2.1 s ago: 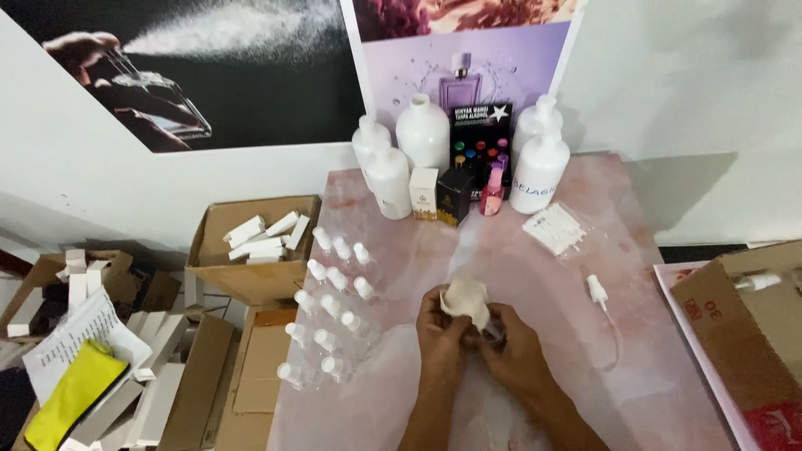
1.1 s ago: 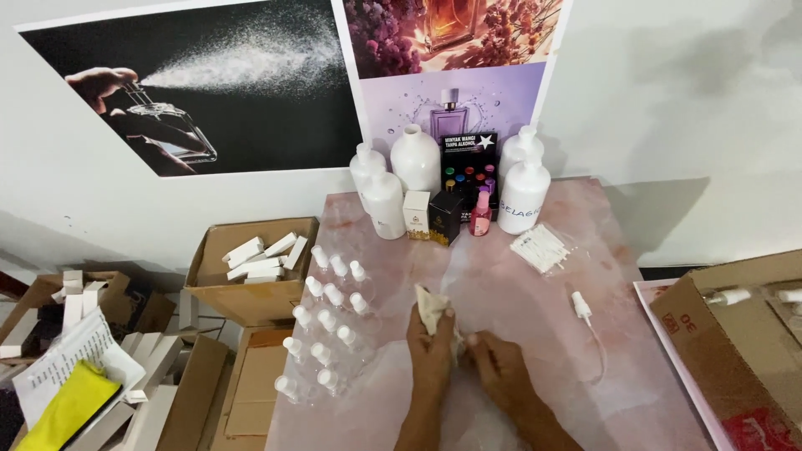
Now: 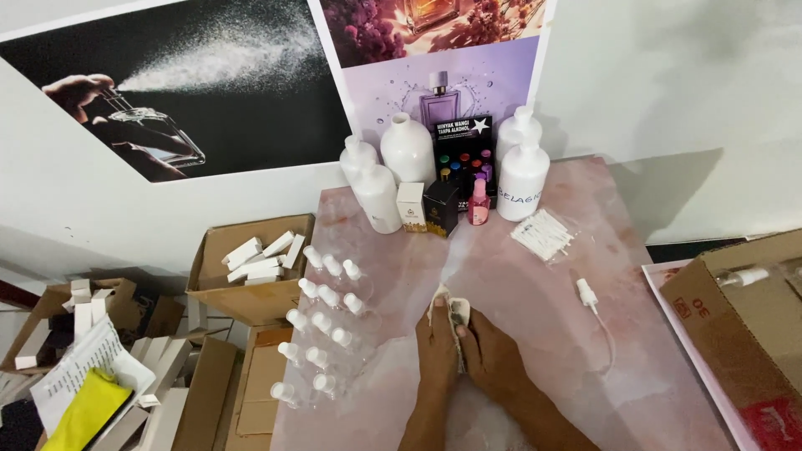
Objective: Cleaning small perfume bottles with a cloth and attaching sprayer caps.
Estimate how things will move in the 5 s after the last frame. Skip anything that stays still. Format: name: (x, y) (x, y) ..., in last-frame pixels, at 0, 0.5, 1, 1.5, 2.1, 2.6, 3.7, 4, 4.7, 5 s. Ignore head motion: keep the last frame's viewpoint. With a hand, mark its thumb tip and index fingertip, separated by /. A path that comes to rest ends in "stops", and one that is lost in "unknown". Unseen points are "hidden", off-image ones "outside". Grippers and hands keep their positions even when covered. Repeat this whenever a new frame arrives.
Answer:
cream wiping cloth: (456, 316) (434, 310) (454, 297) (453, 305) (444, 303) (459, 305) (453, 312) (467, 320) (452, 340) (459, 320)
small clear bottle: (460, 328) (448, 317) (460, 313) (471, 308) (466, 321) hidden (475, 344) (487, 343) (514, 341) (477, 348)
left hand: (441, 297)/(452, 324) (412, 304)/(445, 293) (454, 307)/(468, 310) (447, 308)/(463, 317) (456, 303)/(462, 304) (465, 314)/(455, 294) (439, 308)/(460, 315) (468, 328)/(481, 331) (428, 323)/(456, 319) (454, 320)/(462, 302)
right hand: (461, 327)/(452, 315) (454, 336)/(454, 321) (458, 336)/(462, 299) (462, 334)/(472, 299) (460, 340)/(460, 305) (463, 342)/(460, 316) (478, 365)/(474, 343) (467, 363)/(474, 322) (493, 344)/(504, 322) (486, 360)/(471, 328)

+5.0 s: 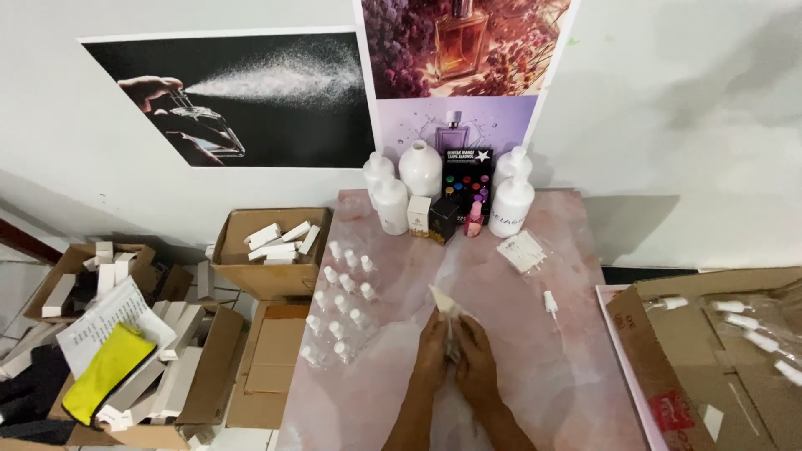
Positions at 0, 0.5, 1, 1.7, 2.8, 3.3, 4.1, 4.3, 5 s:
cream wiping cloth: (447, 313) (454, 313) (461, 322) (454, 319) (436, 322) (440, 331) (471, 332) (468, 343) (452, 359)
small clear bottle: (459, 336) (470, 332) (483, 327) (466, 333) (456, 339) (463, 344) (487, 350) (491, 351) (491, 359)
left hand: (443, 313)/(451, 299) (452, 317)/(463, 328) (460, 327)/(470, 320) (447, 314)/(453, 334) (452, 329)/(442, 307) (431, 312)/(444, 322) (459, 324)/(463, 299) (460, 334)/(464, 305) (432, 342)/(446, 338)
right hand: (464, 346)/(456, 320) (465, 331)/(469, 314) (477, 323)/(471, 329) (468, 342)/(476, 317) (454, 351)/(449, 326) (461, 353)/(463, 333) (467, 348)/(473, 347) (465, 348)/(469, 337) (510, 322)/(488, 327)

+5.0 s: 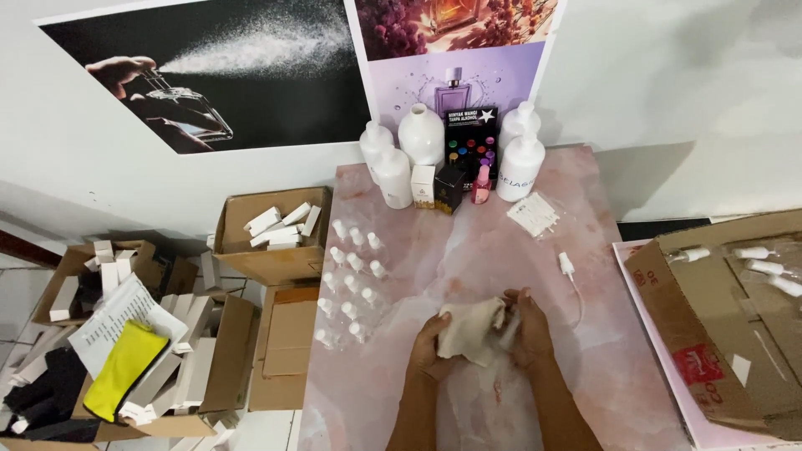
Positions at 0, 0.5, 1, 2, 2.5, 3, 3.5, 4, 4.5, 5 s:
cream wiping cloth: (471, 330) (464, 328) (467, 328) (467, 310) (483, 304) (493, 314) (493, 317) (488, 313) (477, 304) (487, 305)
small clear bottle: (510, 326) (501, 324) (503, 316) (482, 316) (494, 318) (506, 321) (518, 324) (507, 333) (497, 329) (498, 328)
left hand: (449, 314)/(463, 309) (458, 317)/(459, 306) (462, 320)/(473, 311) (457, 297)/(478, 298) (473, 297)/(484, 291) (483, 299)/(492, 326) (504, 319)/(499, 314) (467, 290)/(470, 319) (482, 293)/(474, 310) (486, 299)/(489, 298)
right hand: (527, 287)/(505, 294) (501, 318)/(508, 287) (493, 317)/(501, 292) (483, 335)/(477, 313) (491, 320)/(487, 302) (503, 324)/(501, 301) (518, 322)/(520, 311) (497, 335)/(515, 321) (492, 334)/(498, 318) (498, 330)/(502, 315)

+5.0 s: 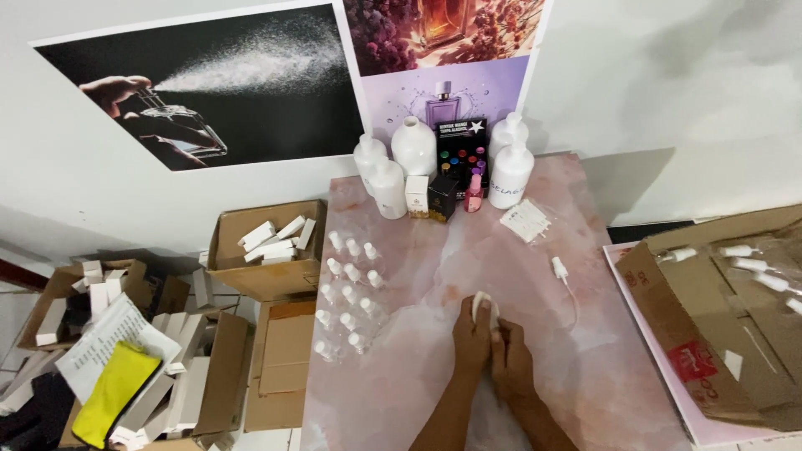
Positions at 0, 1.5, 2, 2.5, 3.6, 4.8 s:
cream wiping cloth: (485, 309) (473, 337) (476, 323) (478, 313) (479, 307) (484, 313)
left hand: (484, 303)/(487, 303) (478, 315)/(479, 301) (458, 297)/(471, 312) (456, 299)/(467, 305) (474, 304)/(478, 294) (467, 289)/(468, 318)
right hand: (497, 334)/(500, 320) (493, 320)/(480, 311) (484, 338)/(485, 322) (481, 342)/(483, 323) (481, 329)/(483, 307) (487, 338)/(503, 326)

